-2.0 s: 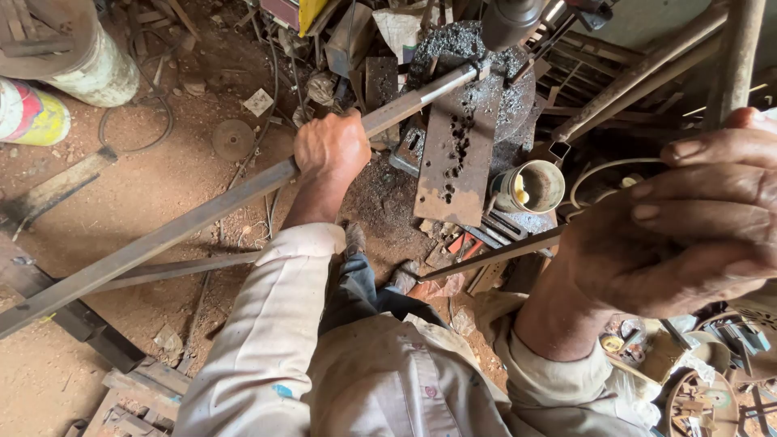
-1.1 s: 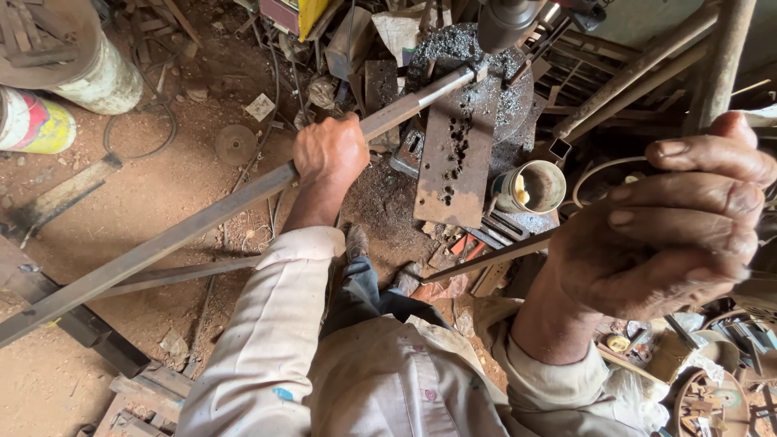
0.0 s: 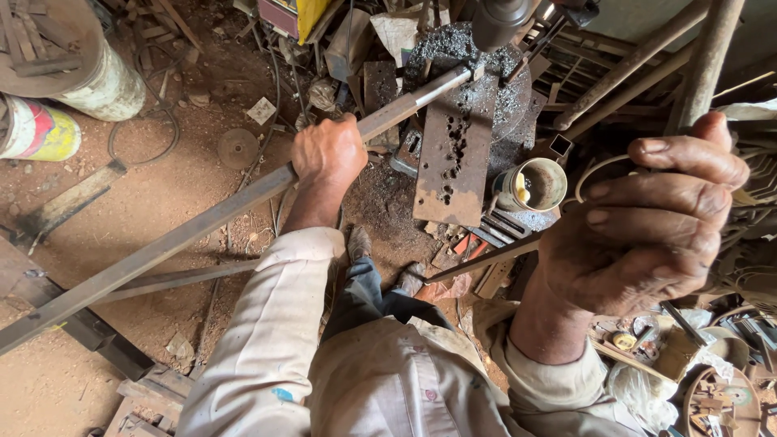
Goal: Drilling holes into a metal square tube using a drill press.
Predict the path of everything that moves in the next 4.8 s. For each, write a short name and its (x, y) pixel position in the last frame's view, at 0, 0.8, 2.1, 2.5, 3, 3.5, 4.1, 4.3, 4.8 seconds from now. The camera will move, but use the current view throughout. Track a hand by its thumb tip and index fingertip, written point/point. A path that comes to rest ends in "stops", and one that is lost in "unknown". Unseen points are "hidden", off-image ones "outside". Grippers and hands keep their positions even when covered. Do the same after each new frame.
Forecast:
long square metal tube: (228, 208) (228, 206) (227, 205) (221, 211) (217, 207) (214, 207) stops
spoked drill press feed handle: (708, 63) (700, 67) (688, 75) (678, 63) (638, 84) (625, 89) (623, 103) (623, 103) (631, 105)
right hand: (680, 282)/(599, 226) (661, 287)/(599, 231) (647, 284)/(583, 226) (637, 256)/(568, 213) (612, 240)/(564, 191) (603, 245)/(563, 199) (593, 252)/(558, 193) (590, 252)/(556, 193) (592, 256)/(548, 199)

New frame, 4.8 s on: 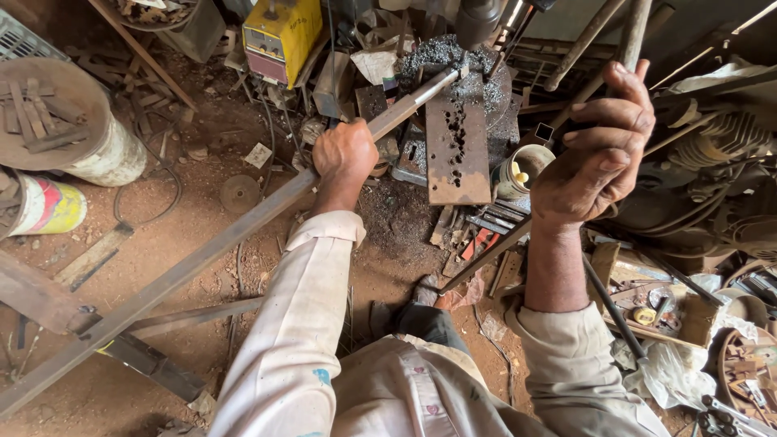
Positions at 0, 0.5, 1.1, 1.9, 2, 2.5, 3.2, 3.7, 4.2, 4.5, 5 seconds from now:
spoked drill press feed handle: (633, 36) (640, 33) (638, 35) (637, 40) (636, 43) (633, 41) (618, 54) (616, 70) (616, 72) (616, 78) (615, 80)
right hand: (626, 169)/(572, 141) (618, 171)/(568, 143) (610, 168)/(565, 148) (605, 175)/(564, 155) (602, 176)/(563, 155) (593, 18)/(620, 11) (585, 60)/(597, 50) (582, 72)/(597, 52) (580, 77)/(606, 49) (581, 81)/(610, 53) (577, 87)/(611, 54)

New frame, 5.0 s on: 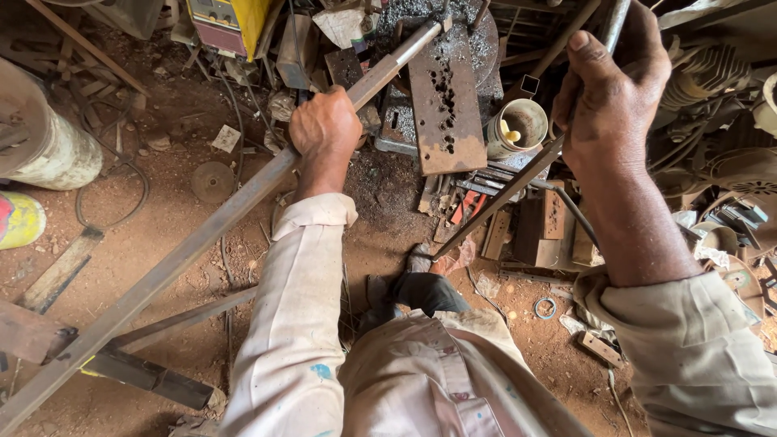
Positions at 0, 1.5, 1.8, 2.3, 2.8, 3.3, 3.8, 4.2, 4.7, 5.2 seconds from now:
spoked drill press feed handle: (616, 27) (609, 34) (608, 36) (604, 40) (601, 43) (598, 41) (597, 42) (593, 38) stops
right hand: (577, 38)/outside (570, 49)/(615, 12) (568, 49)/(607, 13) (565, 55)/(611, 17) (560, 57)/(607, 9) (558, 54)/(602, 17) (554, 55)/(601, 15) stops

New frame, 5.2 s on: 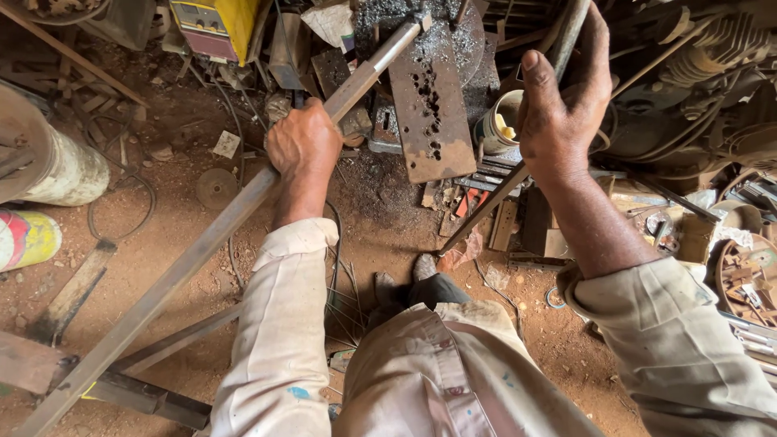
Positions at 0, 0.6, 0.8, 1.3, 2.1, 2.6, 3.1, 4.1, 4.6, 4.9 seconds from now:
long square metal tube: (216, 234) (216, 232) (217, 232) (220, 229) (227, 225) (230, 226) (234, 221) (250, 209) (242, 221) (237, 221)
spoked drill press feed handle: (567, 39) (578, 33) (574, 32) outside outside outside outside outside outside outside
left hand: (324, 123)/(313, 116) (320, 121)/(311, 116) (320, 123)/(313, 118) (320, 126)/(310, 119) (322, 129)/(310, 121) (327, 133)/(314, 117) (335, 138)/(317, 119) (333, 133)/(318, 126) (325, 131)/(317, 131) (322, 133)/(312, 128)
right hand: (528, 56)/(578, 8) (527, 57)/(585, 10) (526, 58)/(584, 7) (521, 52)/(572, 8) (519, 53)/(568, 14) (519, 56)/(566, 16) (516, 59)/(553, 10) (507, 56)/(525, 33) (620, 64)/outside unknown

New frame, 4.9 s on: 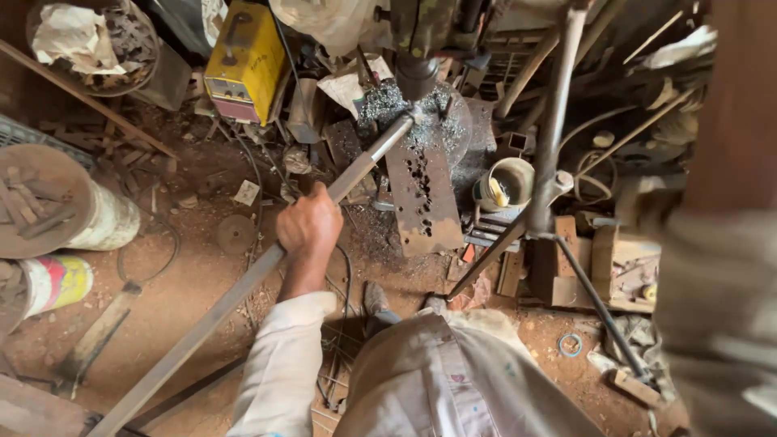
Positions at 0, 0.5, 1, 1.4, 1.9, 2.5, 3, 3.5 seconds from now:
long square metal tube: (245, 285) (252, 287) (252, 289) (248, 292) (250, 295) (207, 348) (238, 339) (200, 390)
rusty plate with drilled holes: (421, 191) (426, 195) (486, 236) (485, 203) (483, 254) (451, 209) hidden hidden
spoked drill press feed handle: (582, 90) (575, 109) stops
left hand: (327, 204)/(318, 198) (332, 198)/(327, 196) (337, 206)/(329, 203) (334, 207)/(327, 196) (340, 210)/(329, 194) (355, 215)/(341, 203) (222, 387)/(240, 349) outside/(176, 405)

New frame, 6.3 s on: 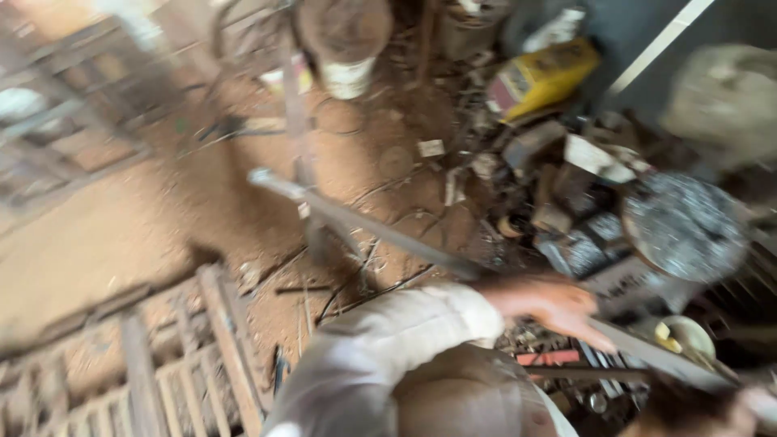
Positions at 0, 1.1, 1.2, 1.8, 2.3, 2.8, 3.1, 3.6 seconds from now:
long square metal tube: (510, 288) (477, 227) (472, 231) (478, 237) (480, 228) (480, 234) (464, 254) (471, 255)
left hand: (608, 350)/(580, 318) (487, 246)/(461, 221) (488, 250)/(461, 226) (492, 256)/(477, 221) (494, 243)/(473, 221) (490, 244)/(475, 229) (462, 253)/(457, 243) (463, 254)/(462, 245)
right hand: (701, 401)/(687, 385) (615, 262)/(588, 265) (630, 275)/(613, 280) (731, 270)/(697, 276) (731, 243)/(680, 254) (723, 246)/(694, 254) (706, 297)/(715, 276) (690, 327)/(708, 287)

